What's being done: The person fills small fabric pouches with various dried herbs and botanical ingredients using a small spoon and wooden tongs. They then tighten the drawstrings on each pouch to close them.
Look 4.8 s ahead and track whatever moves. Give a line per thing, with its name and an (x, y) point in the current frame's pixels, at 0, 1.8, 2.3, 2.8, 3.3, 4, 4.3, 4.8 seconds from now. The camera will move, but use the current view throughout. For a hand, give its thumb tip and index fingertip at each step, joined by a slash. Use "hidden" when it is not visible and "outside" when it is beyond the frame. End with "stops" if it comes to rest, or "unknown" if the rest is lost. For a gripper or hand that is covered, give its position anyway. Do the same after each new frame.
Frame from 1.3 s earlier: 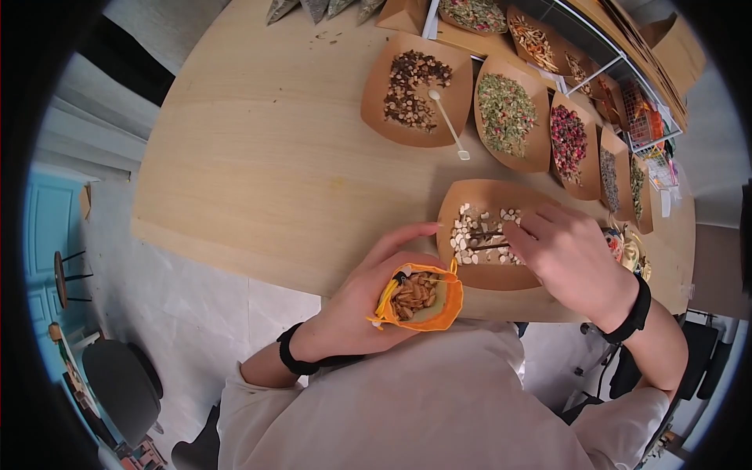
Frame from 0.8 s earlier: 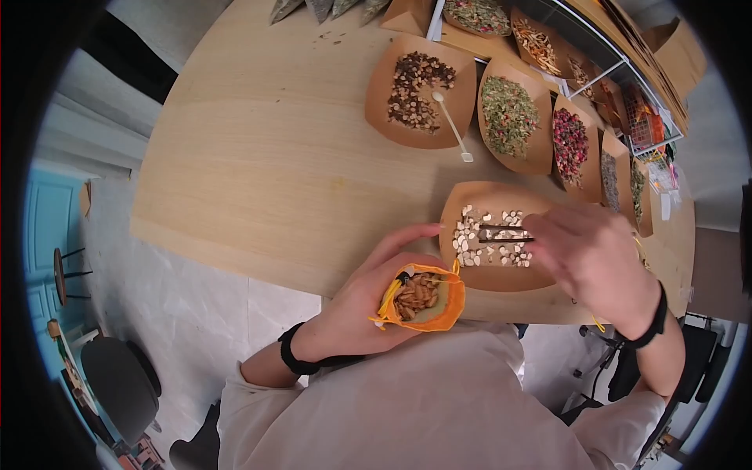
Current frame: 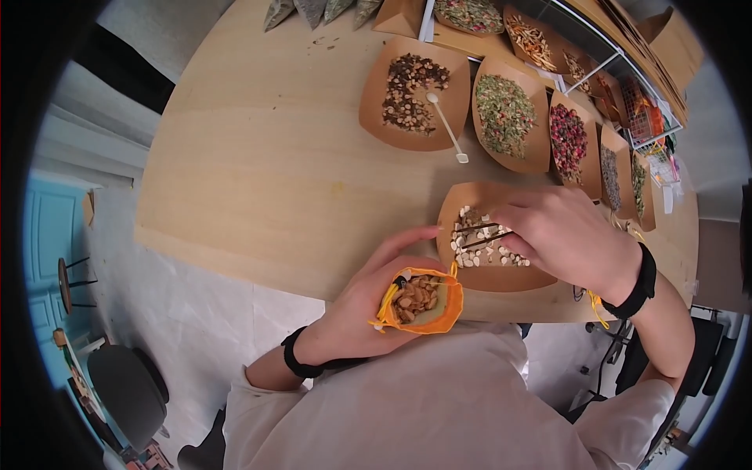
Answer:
dark wooden tongs: (496, 231) (493, 255) (495, 249) (493, 252) (496, 253) (491, 252) stops
right hand: (515, 240)/(513, 225) (520, 264)/(521, 258) (522, 257)/(521, 251) (518, 264)/(519, 255) (518, 266)/(518, 257) (509, 262)/(514, 249) (515, 265)/(513, 252) (516, 264)/(511, 253)

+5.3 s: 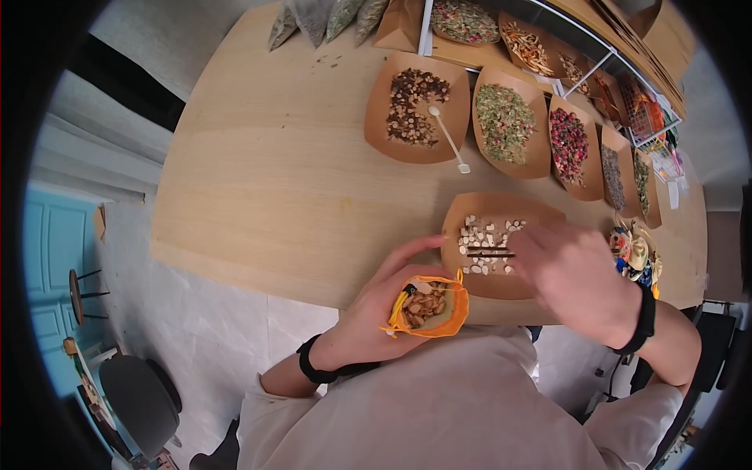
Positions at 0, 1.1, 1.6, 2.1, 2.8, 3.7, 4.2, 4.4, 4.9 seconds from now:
dark wooden tongs: (505, 253) (512, 258) (507, 252) (512, 282) (510, 268) (501, 266) (518, 256) (520, 290) (505, 270)
right hand: (527, 268)/(529, 259) (538, 266)/(536, 260) (531, 265)/(530, 259) (523, 293)/(526, 273) (519, 281)/(523, 265) (525, 278)/(527, 271) (538, 274)/(541, 264) (529, 306)/(532, 276) (529, 281)/(530, 273)

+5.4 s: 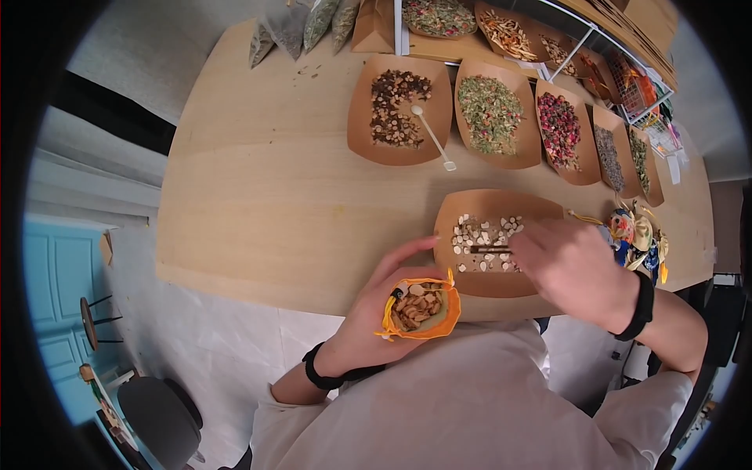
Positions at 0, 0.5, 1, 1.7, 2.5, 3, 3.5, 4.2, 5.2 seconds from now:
dark wooden tongs: (506, 249) (507, 285) (487, 235) (485, 233) (488, 227) (489, 232) (486, 235) (494, 295) (484, 231)
right hand: (530, 263)/(531, 255) (523, 292)/(532, 275) (514, 245)/(515, 236) (512, 241)/(514, 235) (514, 237)/(512, 227) (515, 239)/(513, 227) (513, 241)/(513, 233) (517, 295)/(524, 281) (510, 242)/(510, 232)

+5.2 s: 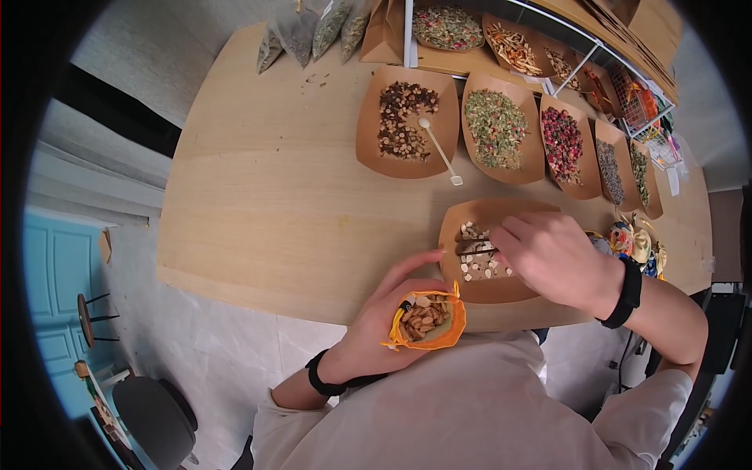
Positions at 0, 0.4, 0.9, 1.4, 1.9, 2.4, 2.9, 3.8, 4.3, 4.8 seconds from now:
dark wooden tongs: (488, 244) (486, 244) (493, 238) (492, 236) (513, 243) (513, 243) (490, 259) (488, 254) (508, 269) (510, 238)
right hand: (513, 255)/(513, 245) (513, 252)/(512, 244) (519, 249)/(518, 240) (516, 247)/(514, 237) (531, 256)/(537, 245) (535, 259)/(535, 245) (516, 265)/(517, 255) (514, 259)/(513, 248) (531, 280)/(535, 262) (526, 254)/(532, 240)

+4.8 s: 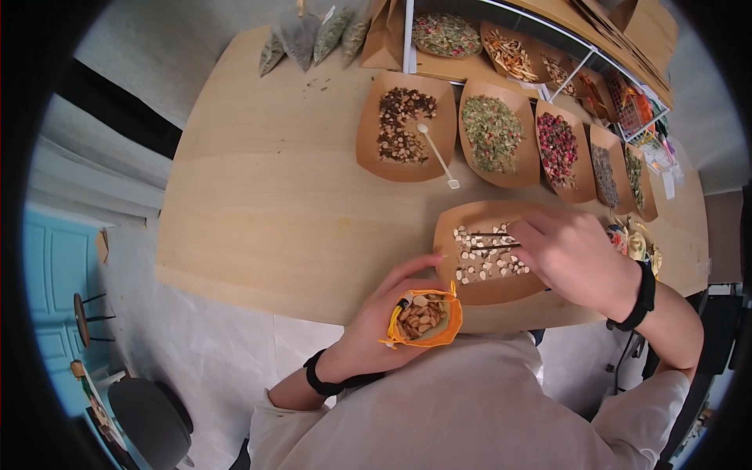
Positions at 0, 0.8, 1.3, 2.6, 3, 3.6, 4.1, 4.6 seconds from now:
orange and green drawstring pouch: (424, 318) (424, 318) (427, 318) (458, 341) (446, 344) (450, 336) (447, 339) (432, 338)
dark wooden tongs: (505, 240) (487, 252) (504, 297) (549, 355) (527, 360) (554, 353) (626, 355) (553, 198)
left hand: (441, 337)/(446, 294) (442, 339)/(448, 294) (441, 337)/(445, 292) (468, 366)/(472, 311) (464, 368)/(472, 311) (459, 359)/(467, 311) (457, 359)/(474, 314) (448, 360)/(462, 317)
right hand: (522, 255)/(527, 241) (513, 259)/(514, 250) (522, 302)/(524, 284) (502, 375)/(514, 344) (488, 381)/(486, 345) (504, 372)/(516, 338) (597, 372)/(635, 317) (551, 208)/(552, 194)

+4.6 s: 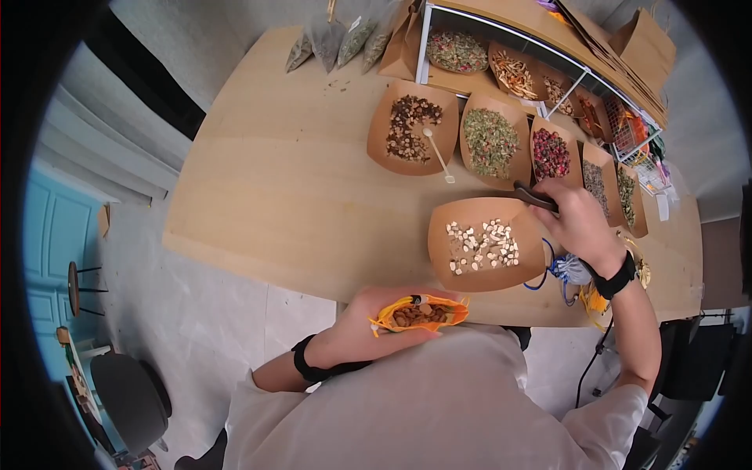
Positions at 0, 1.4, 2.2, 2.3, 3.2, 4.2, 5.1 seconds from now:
orange and green drawstring pouch: (419, 314) (271, 341) (274, 334) (275, 334) (346, 304) (466, 344) (470, 311)
dark wooden tongs: (541, 201) (372, 231) (326, 164) (329, 162) (396, 216) (427, 225) (427, 225)
paper tray of white herb slices: (486, 243) (317, 186) (333, 110) (336, 111) stops
left hand: (433, 336)/(449, 296) (293, 351)/(285, 301) (299, 338)/(291, 299) (300, 339)/(291, 298) (363, 327)/(363, 275) (431, 375)/(447, 306) (417, 292)/(422, 290)
right hand: (539, 210)/(540, 198) (372, 238)/(370, 231) (346, 159)/(351, 163) (349, 158)/(354, 162) (418, 254)/(417, 228) (510, 342)/(525, 337) (543, 328)/(552, 331)

